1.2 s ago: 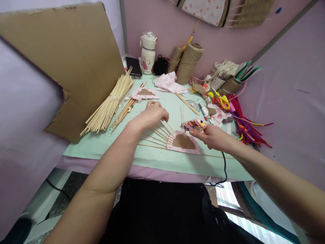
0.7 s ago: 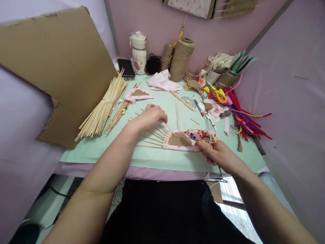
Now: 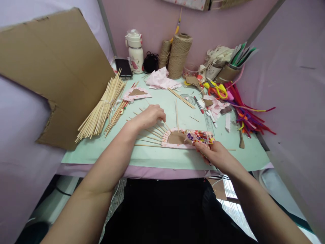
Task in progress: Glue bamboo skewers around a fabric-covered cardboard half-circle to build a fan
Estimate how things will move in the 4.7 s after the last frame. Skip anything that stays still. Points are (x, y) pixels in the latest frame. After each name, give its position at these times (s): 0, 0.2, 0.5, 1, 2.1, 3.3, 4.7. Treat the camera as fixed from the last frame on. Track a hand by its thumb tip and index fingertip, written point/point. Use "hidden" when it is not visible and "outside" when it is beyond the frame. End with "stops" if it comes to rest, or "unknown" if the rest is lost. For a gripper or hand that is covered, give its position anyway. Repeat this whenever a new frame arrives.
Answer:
floral-patterned hot glue gun: (200, 138) (199, 138) (196, 138) (196, 138) (173, 132) (141, 147) (142, 147)
bamboo skewer: (162, 121) (162, 121) (161, 122) (161, 121) (154, 117) (160, 117) (161, 116)
left hand: (159, 118)/(164, 123) (159, 118)/(164, 123) (155, 120)/(163, 124) (160, 119)/(164, 124) (183, 150)/(181, 140) (160, 156)/(155, 155) (161, 156)/(155, 153)
right hand: (193, 141)/(203, 157) (193, 141)/(204, 157) (189, 143)/(201, 158) (189, 143)/(190, 151) (179, 145)/(179, 126) (167, 121)/(166, 126) (164, 121)/(165, 124)

